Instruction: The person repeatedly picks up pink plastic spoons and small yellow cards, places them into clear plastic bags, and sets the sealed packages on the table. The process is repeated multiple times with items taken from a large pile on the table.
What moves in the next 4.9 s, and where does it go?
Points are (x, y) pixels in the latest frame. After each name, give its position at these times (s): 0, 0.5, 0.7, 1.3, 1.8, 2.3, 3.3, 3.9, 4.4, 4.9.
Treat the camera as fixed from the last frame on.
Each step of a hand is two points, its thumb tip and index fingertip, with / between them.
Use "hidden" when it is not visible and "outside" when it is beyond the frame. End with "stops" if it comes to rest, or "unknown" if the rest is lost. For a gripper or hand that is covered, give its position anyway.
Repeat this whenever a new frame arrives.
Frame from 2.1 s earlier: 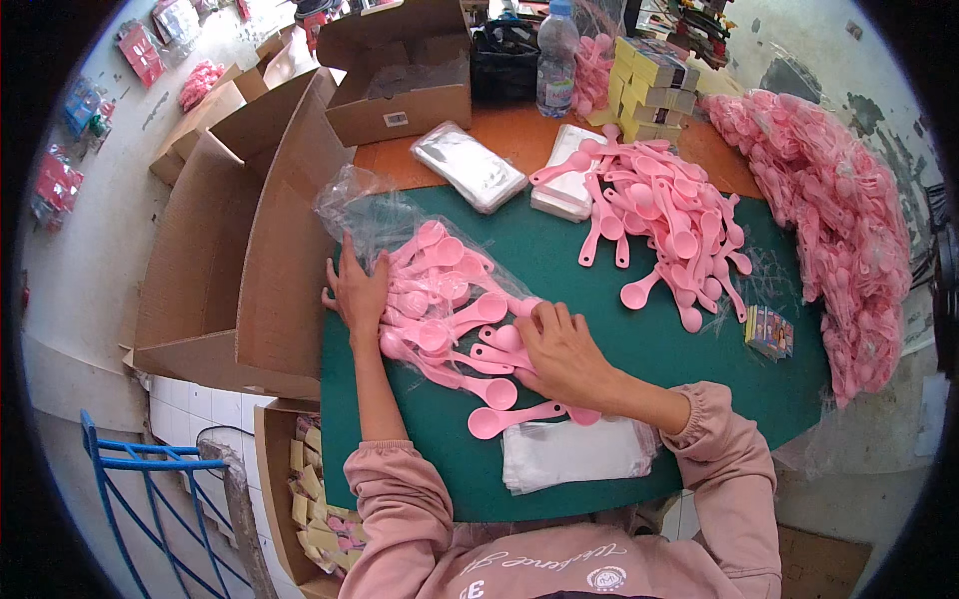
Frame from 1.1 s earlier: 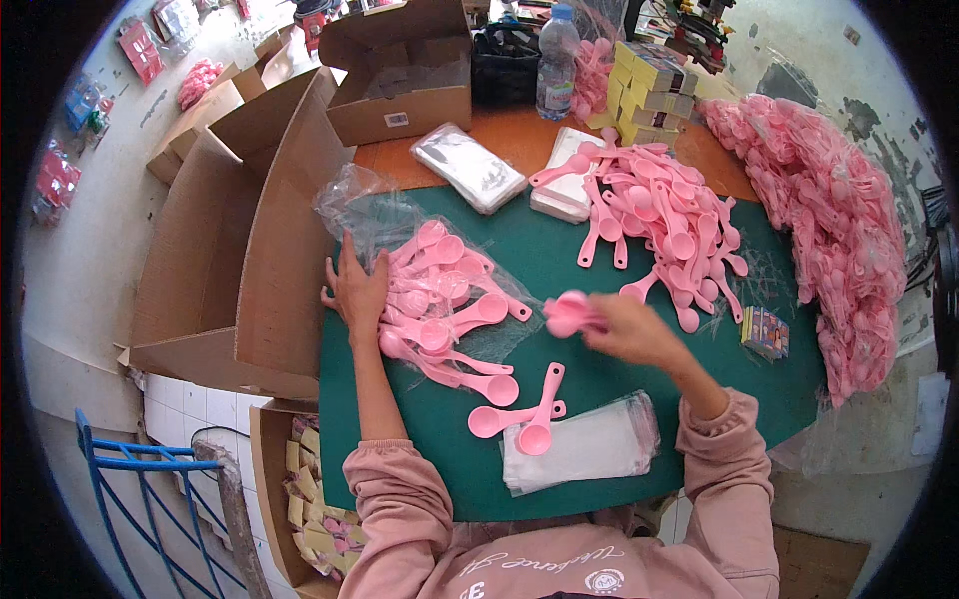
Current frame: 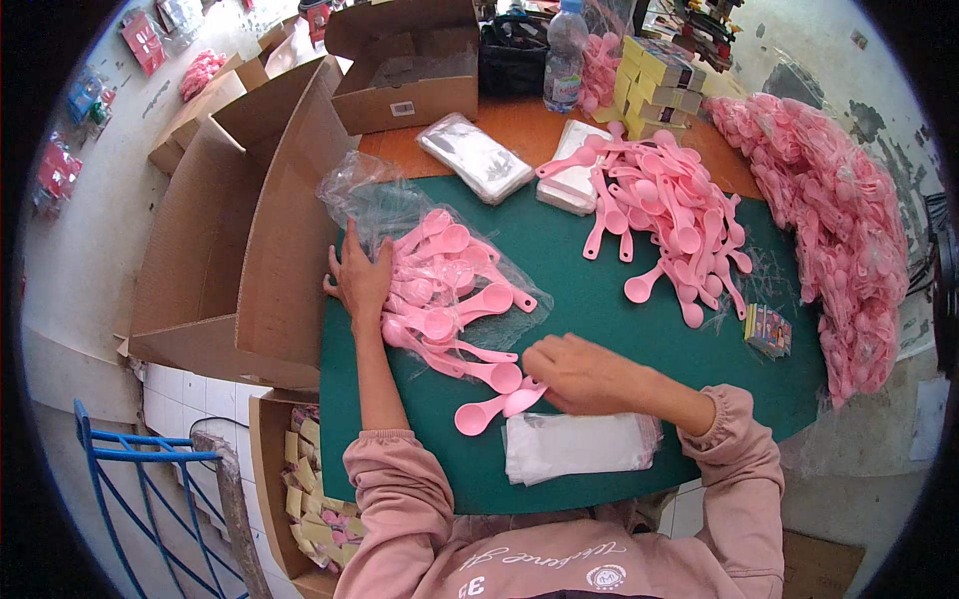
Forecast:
bunch of pink spoons: (518, 392) (474, 378) (469, 375) (486, 355) (516, 348) (705, 162) hidden hidden hidden hidden
bunch of pink spoons: hidden hidden hidden (440, 261) (440, 261) (440, 261) (477, 294) (488, 316) (564, 281) (635, 287)
right hand: (552, 388)/(536, 372) (505, 397)/(484, 356) (495, 388)/(474, 347) (508, 334)/(487, 322) (550, 349)/(536, 323) (693, 189)/(690, 182) (489, 339)/(474, 312) (504, 346)/(498, 340) (555, 303)/(535, 296) (637, 279)/(609, 268)

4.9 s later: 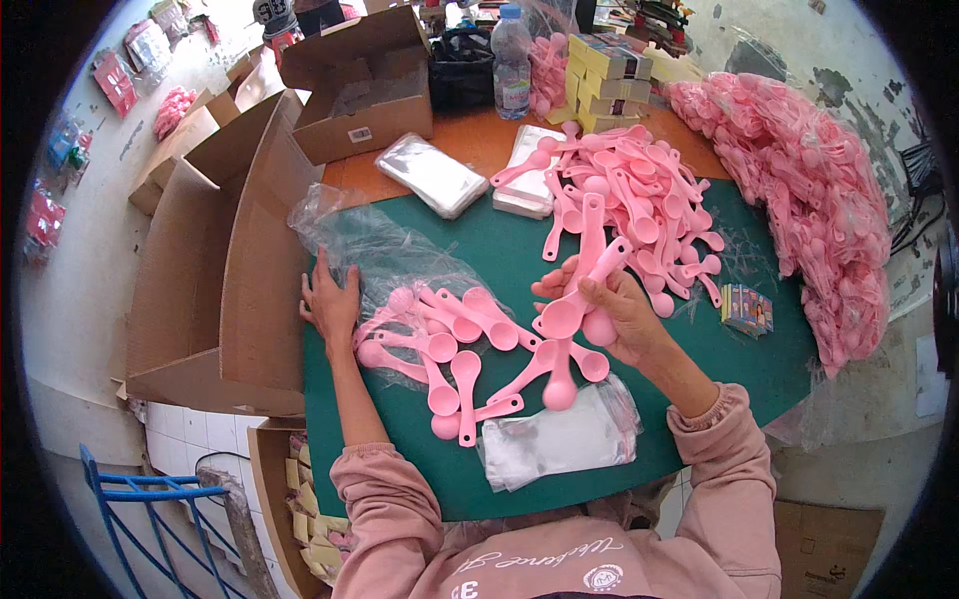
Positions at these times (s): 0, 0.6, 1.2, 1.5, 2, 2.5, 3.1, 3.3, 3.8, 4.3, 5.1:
bunch of pink spoons: (586, 285) (646, 152) hidden hidden hidden hidden hidden hidden hidden hidden hidden
bunch of pink spoons: (527, 347) (527, 347) (513, 344) (514, 331) (531, 336) (640, 131) hidden hidden hidden hidden hidden
bunch of pink spoons: hidden hidden hidden hidden (477, 327) (477, 327) (460, 319) (480, 308) (477, 419) hidden hidden
right hand: (588, 276)/(561, 269) (657, 156)/(669, 132) (516, 377)/(505, 326) (509, 353)/(491, 326) (529, 351)/(517, 335) (652, 153)/(654, 133) (482, 337)/(476, 320) (510, 326)/(501, 305) (507, 403)/(498, 393) (651, 157)/(654, 139) (468, 371)/(437, 330)

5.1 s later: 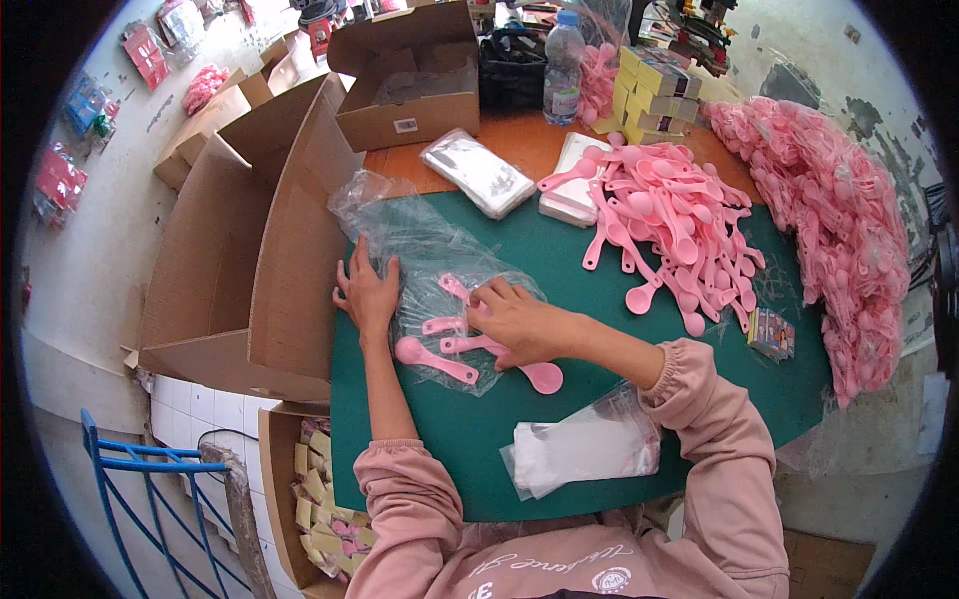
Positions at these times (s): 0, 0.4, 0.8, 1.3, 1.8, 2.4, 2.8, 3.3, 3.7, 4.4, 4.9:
large clear plastic bag: (433, 273) (433, 273) (433, 273) (433, 273) (433, 273) (433, 273) (433, 273) (482, 280) (896, 343) hidden hidden
bunch of pink spoons: (479, 329) (474, 329) (569, 236) hidden hidden hidden hidden hidden hidden hidden hidden
pink plastic spoon: (433, 359) (433, 359) (433, 359) (430, 352) (562, 126) outside hidden hidden hidden hidden hidden
left hand: (394, 262)/(359, 236) (395, 263)/(360, 237) (393, 263)/(360, 237) (395, 263)/(361, 236) (396, 269)/(364, 243) (400, 274)/(366, 248) (380, 268)/(360, 249) (474, 305)/(467, 272) (571, 385)/(585, 340) (512, 411)/(514, 388) (599, 416)/(601, 392)
right hand: (503, 372)/(475, 328) (505, 352)/(479, 315) (598, 264)/(577, 232) (469, 377)/(457, 358) (605, 141)/(590, 128) outside outside (519, 404)/(511, 327) (883, 377)/(903, 379) (792, 307)/(792, 299) (627, 282)/(627, 259)

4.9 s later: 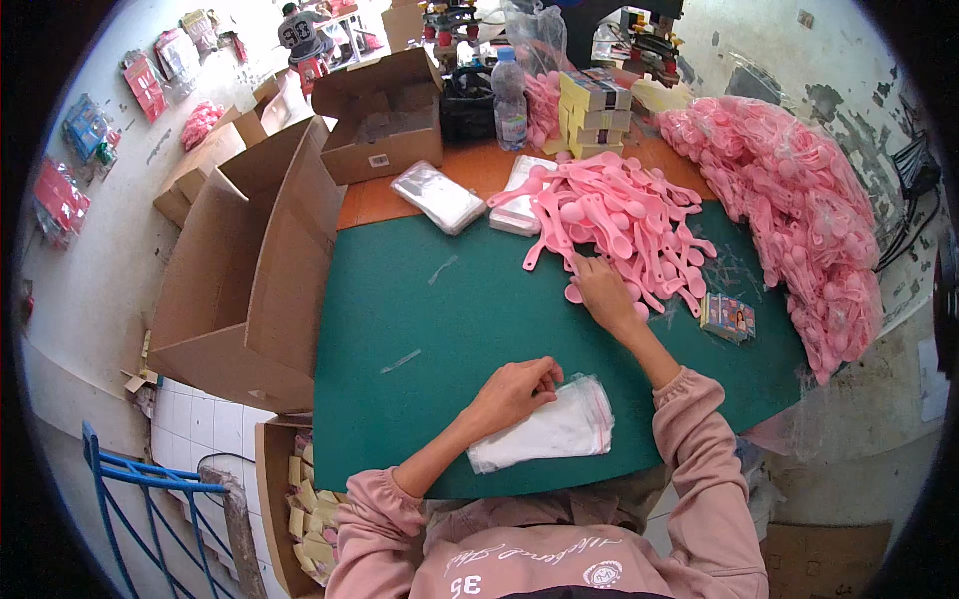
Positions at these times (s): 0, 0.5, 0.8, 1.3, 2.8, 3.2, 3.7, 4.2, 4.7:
pink plastic spoon: (584, 274) (621, 349) (602, 365) (580, 356) (530, 379) (532, 389) (550, 365) (545, 325) (549, 324)
small clear plastic bag: (542, 416) (543, 373) (541, 386) (557, 353) (550, 359) (547, 374) (555, 357) (533, 309) (536, 304)
yellow-backed picture card: (728, 311) (728, 311) (728, 311) (728, 311) (631, 331) (585, 367) (551, 351) (540, 287) (544, 288)
left hand: (553, 400)/(554, 378) (553, 374)/(549, 358) (561, 393)/(561, 367) (554, 353)/(565, 357) (566, 335)/(576, 350) (574, 356)/(579, 353) (512, 370)/(531, 334) (513, 348)/(513, 326) (494, 340)/(493, 325)
right hand: (577, 281)/(576, 260) (650, 338)/(650, 320) (634, 356)/(650, 336) (608, 343)/(629, 329) (658, 323)/(660, 315) (599, 358)/(601, 342) (586, 348)/(591, 347) (548, 361)/(547, 335) (514, 366)/(516, 353)

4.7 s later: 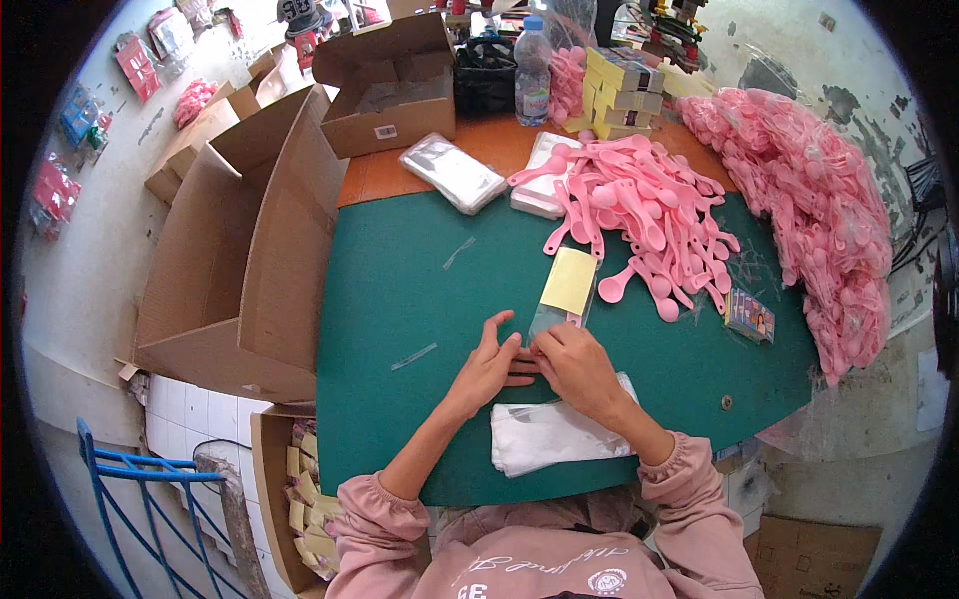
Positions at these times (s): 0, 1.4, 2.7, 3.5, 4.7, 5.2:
pink plastic spoon: (574, 319) (566, 340) (577, 344) (575, 339) (446, 335) (446, 335)
small clear plastic bag: (563, 298) (556, 325) (560, 311) (555, 310) (434, 305) (434, 305)
yellow-backed picture card: (569, 280) (557, 299) (560, 304) (553, 301) (431, 298) (431, 298)
thin clear plastic strip: (414, 356) (414, 356) (414, 356) hidden hidden (638, 350)
thin clear plastic strip: (458, 253) (458, 253) (458, 253) (458, 253) (525, 279) hidden
left hand: (516, 335)/(512, 317) (537, 348)/(542, 337) (542, 350)/(534, 338) (432, 351)/(432, 323) (495, 283)/(459, 212) (549, 336)/(538, 276)
right hand: (536, 363)/(539, 350) (731, 267)/(731, 260) (586, 344)/(592, 340) (585, 336)/(576, 314) (571, 329)/(567, 299) (661, 309)/(656, 301)

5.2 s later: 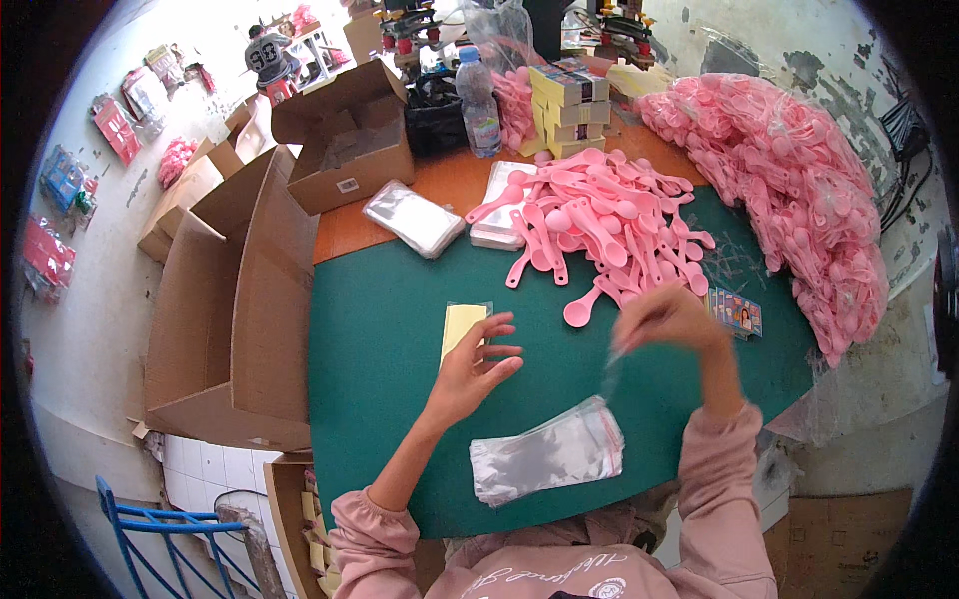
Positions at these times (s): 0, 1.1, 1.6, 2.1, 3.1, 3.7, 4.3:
small clear plastic bag: (547, 449) (567, 442) (552, 420) (562, 396) (550, 391) (560, 388) (552, 384)
pink plastic spoon: hidden (599, 302) (599, 302) (599, 302) (595, 374) (558, 399) (530, 417)
thin clear plastic strip: (611, 374) (635, 368) (626, 366) hidden hidden hidden hidden
left hand: (525, 368)/(509, 310) (586, 427)/(587, 398) (575, 413)/(566, 396) (559, 397)/(552, 389) (560, 382)/(558, 364) (560, 368)/(572, 362) (548, 364)/(569, 368)
right hand: (636, 328)/(629, 321) (745, 223)/(745, 219) (643, 383)/(651, 375) (661, 274)/(655, 262) (600, 378)/(603, 373) (595, 355)/(590, 349) (756, 306)/(765, 301)

